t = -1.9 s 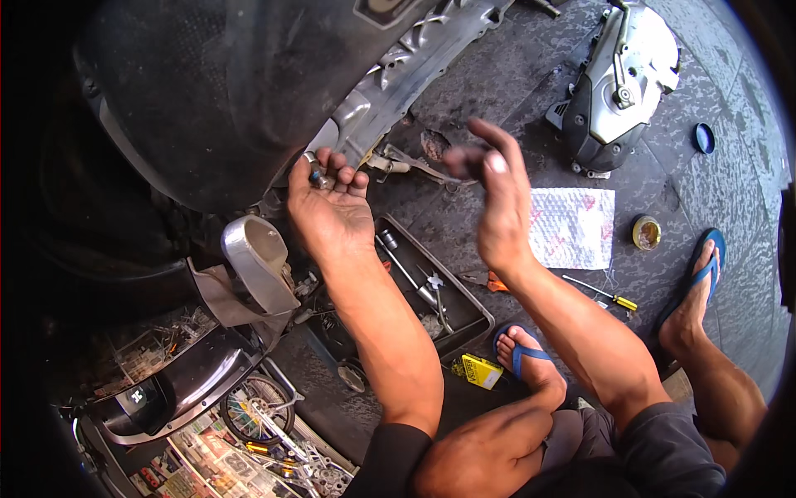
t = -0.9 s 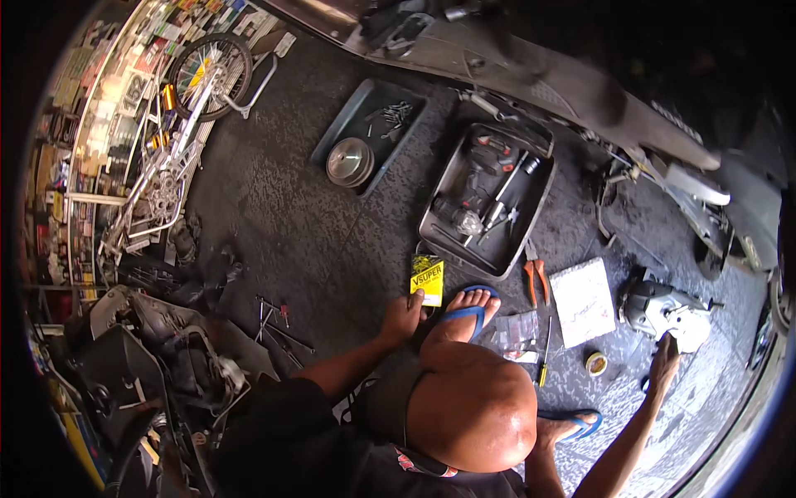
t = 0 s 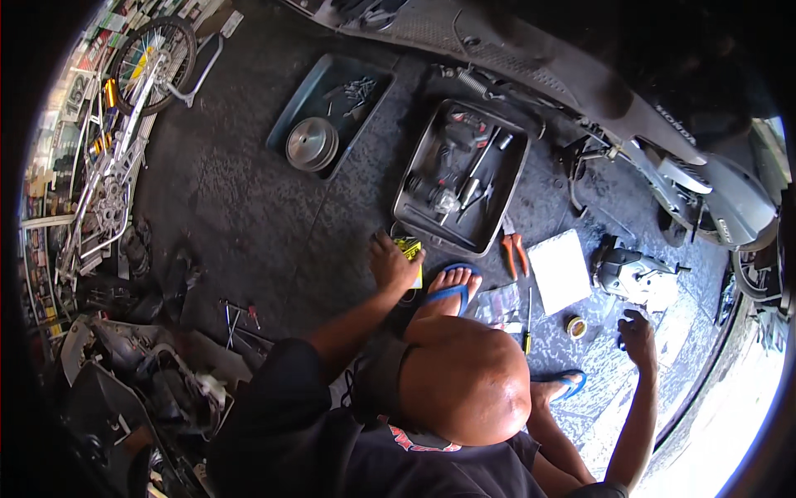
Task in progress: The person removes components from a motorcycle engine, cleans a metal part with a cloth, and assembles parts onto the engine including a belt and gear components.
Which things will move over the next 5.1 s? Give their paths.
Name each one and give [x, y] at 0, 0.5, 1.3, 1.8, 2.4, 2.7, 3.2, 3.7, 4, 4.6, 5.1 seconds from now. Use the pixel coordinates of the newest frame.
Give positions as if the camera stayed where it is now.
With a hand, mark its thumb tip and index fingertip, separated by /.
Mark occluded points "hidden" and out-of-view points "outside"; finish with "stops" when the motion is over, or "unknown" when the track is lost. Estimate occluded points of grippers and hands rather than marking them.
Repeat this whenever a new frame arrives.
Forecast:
black toothed drive belt: [402, 233] [447, 254] [527, 289] [616, 314] [571, 304] [571, 306] [611, 324] [604, 296] [642, 243] [670, 187] [663, 181]
yellow cardboard belt sleeve: [409, 259] [430, 281] [451, 275] [392, 247] [377, 252] stops
left hand: [425, 246]/[388, 226] [437, 291]/[421, 240] [449, 297]/[477, 247] [396, 263]/[416, 224] [533, 247]/[528, 256] [512, 267]/[514, 272] [581, 326]/[614, 272] [569, 213]/[555, 231] [617, 180]/[591, 171] [661, 135]/[617, 117] [659, 136]/[611, 112]
right hand: [624, 324]/[630, 313] [485, 269]/[496, 247] [582, 271]/[587, 272] [663, 316]/[665, 317] [653, 321]/[644, 307] [651, 327]/[641, 301] [671, 351]/[657, 311] [675, 362]/[672, 311] [671, 300]/[679, 308] [706, 230]/[698, 230] [705, 213]/[701, 213]

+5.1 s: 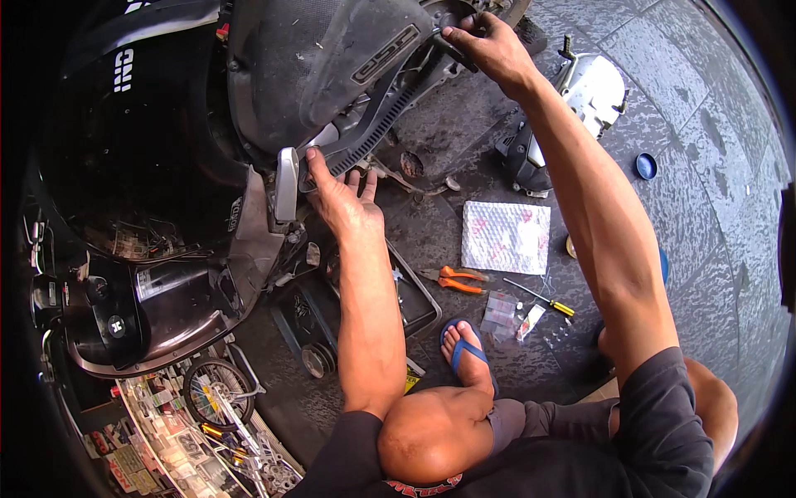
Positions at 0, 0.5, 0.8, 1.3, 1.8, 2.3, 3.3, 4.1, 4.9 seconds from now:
black toothed drive belt: [379, 122] [373, 114] [375, 106] [364, 116] hidden hidden hidden [383, 104] [383, 104]
left hand: [306, 150]/[318, 163] [294, 148]/[320, 153] [289, 152]/[311, 153] [292, 163]/[328, 161] [362, 179]/[383, 184] [320, 316]/[322, 314] [296, 304]/[298, 306] [323, 161]/[327, 162] [299, 156]/[319, 151]
right hand: [446, 32]/[460, 29] [447, 28]/[458, 24] [451, 30]/[457, 22] [434, 13]/[433, 12] outside [632, 45]/[625, 44] [572, 138]/[576, 129] [488, 237]/[486, 234] [496, 227]/[491, 224]

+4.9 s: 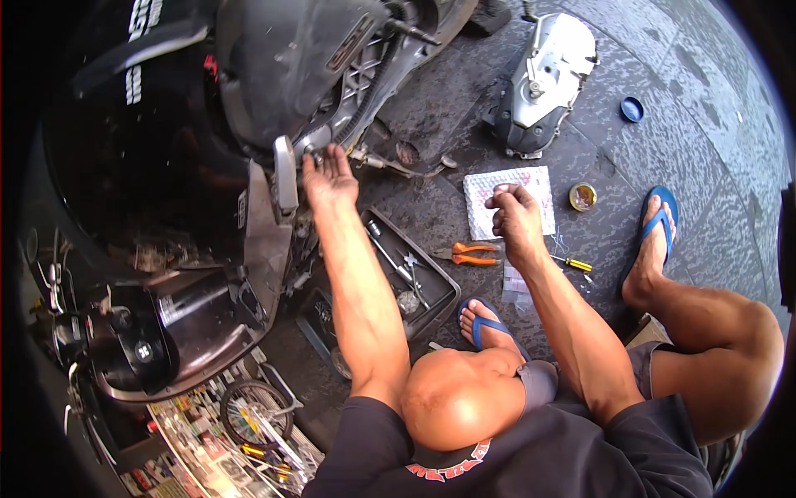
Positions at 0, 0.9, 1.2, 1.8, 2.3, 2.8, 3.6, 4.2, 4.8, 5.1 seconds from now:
finned metal pulley plate: [341, 361] [339, 354] [391, 276] [329, 160] [325, 149] [327, 154] hidden hidden hidden hidden
steel hex nut: hidden hidden hidden hidden hidden hidden hidden hidden [331, 295] [316, 311]
left hand: [305, 157]/[323, 151] [348, 343]/[334, 353] [386, 262]/[397, 254] [307, 186]/[331, 172] [305, 175]/[345, 153] [299, 170]/[337, 180] [388, 246]/[393, 242] [345, 297]/[337, 294] [329, 294]/[326, 293] [313, 309]/[318, 308]
right hand: [499, 194]/[495, 193] [483, 217]/[483, 212] [402, 289]/[407, 242] [322, 183]/[355, 150] [318, 167]/[351, 154] [344, 152]/[349, 160] [422, 154]/[429, 164] [457, 189]/[469, 187] [462, 190]/[474, 186] [465, 187]/[475, 183]

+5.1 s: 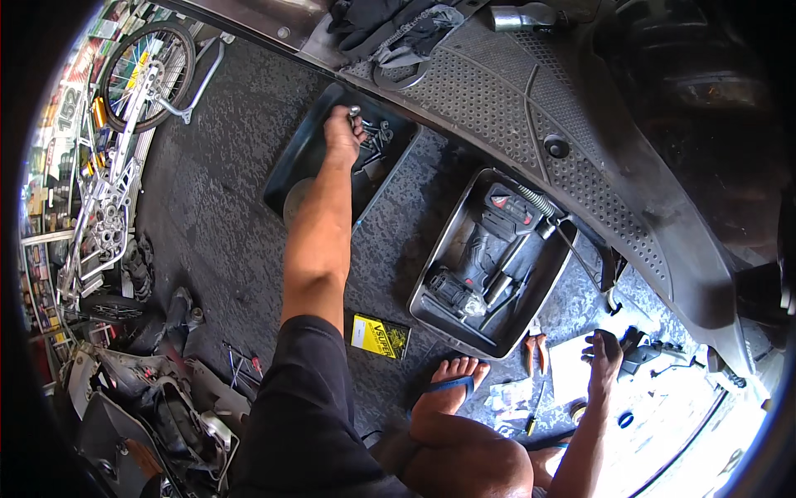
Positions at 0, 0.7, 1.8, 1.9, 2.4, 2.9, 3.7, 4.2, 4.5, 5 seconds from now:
metal washer: hidden hidden [621, 307] [628, 299] [674, 250] [676, 246] [683, 253] [653, 290] [635, 308] [676, 255]
steel hex nut: [354, 112] hidden [617, 313] [625, 304] hidden hidden hidden hidden hidden hidden
left hand: [358, 107]/[361, 113] [404, 137]/[399, 129] [618, 305]/[629, 286] [626, 300]/[638, 281] [677, 251]/[673, 241] [677, 251]/[670, 242] [691, 257]/[670, 253] [663, 290]/[657, 280] [643, 304]/[643, 295] [677, 259]/[670, 258]
right hand: [600, 333]/[597, 331] [595, 327]/[592, 323] [617, 322]/[620, 317] [630, 314]/[628, 308] [682, 274]/[680, 267] [677, 271]/[675, 267] [678, 264]/[670, 268] [672, 294]/[660, 280] [660, 310]/[653, 280] [674, 279]/[670, 267]

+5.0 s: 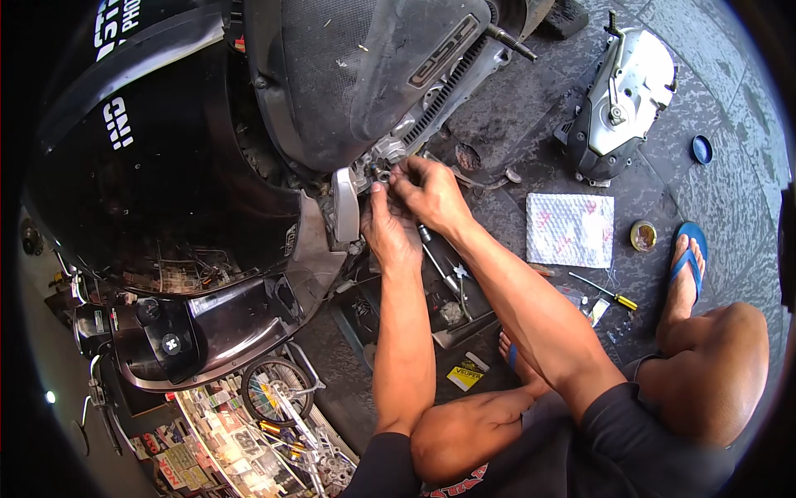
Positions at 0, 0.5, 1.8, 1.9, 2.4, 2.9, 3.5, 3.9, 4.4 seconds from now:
steel hex nut: hidden hidden [403, 187] [388, 181] [381, 175] stops
left hand: [378, 183]/[392, 175] [371, 177]/[384, 172] [379, 276]/[394, 264] [392, 351]/[390, 315] [475, 472]/[468, 417] [477, 442]/[464, 399] [477, 439]/[465, 399] [479, 440]/[465, 399] [483, 442]/[466, 398]
right hand: [398, 180]/[399, 175] [392, 167]/[403, 169] [401, 195]/[413, 180] [386, 188]/[400, 175] [375, 178]/[390, 173] [374, 176]/[388, 178] [371, 180]/[388, 173] [381, 186]/[393, 174] [385, 180]/[387, 168]

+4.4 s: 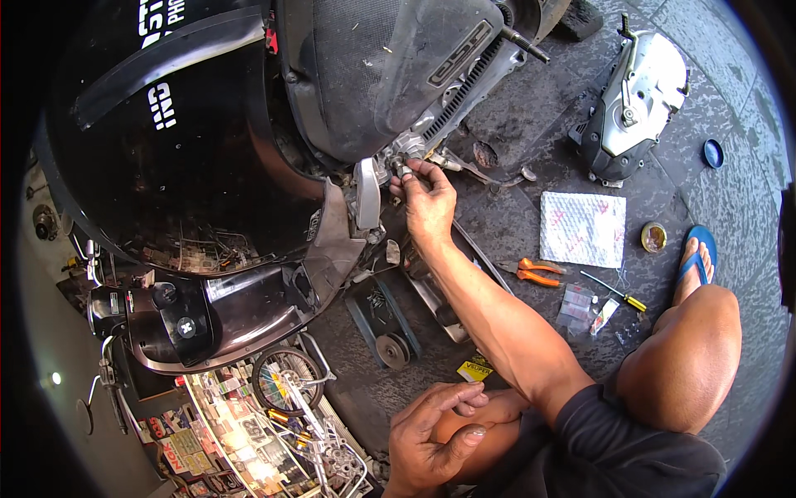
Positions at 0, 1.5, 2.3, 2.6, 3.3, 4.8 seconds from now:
right hand: [407, 172]/[409, 162] [398, 172]/[411, 161] [397, 172]/[412, 164] [396, 172]/[411, 169] [398, 174]/[413, 164] [420, 152]/[403, 174]

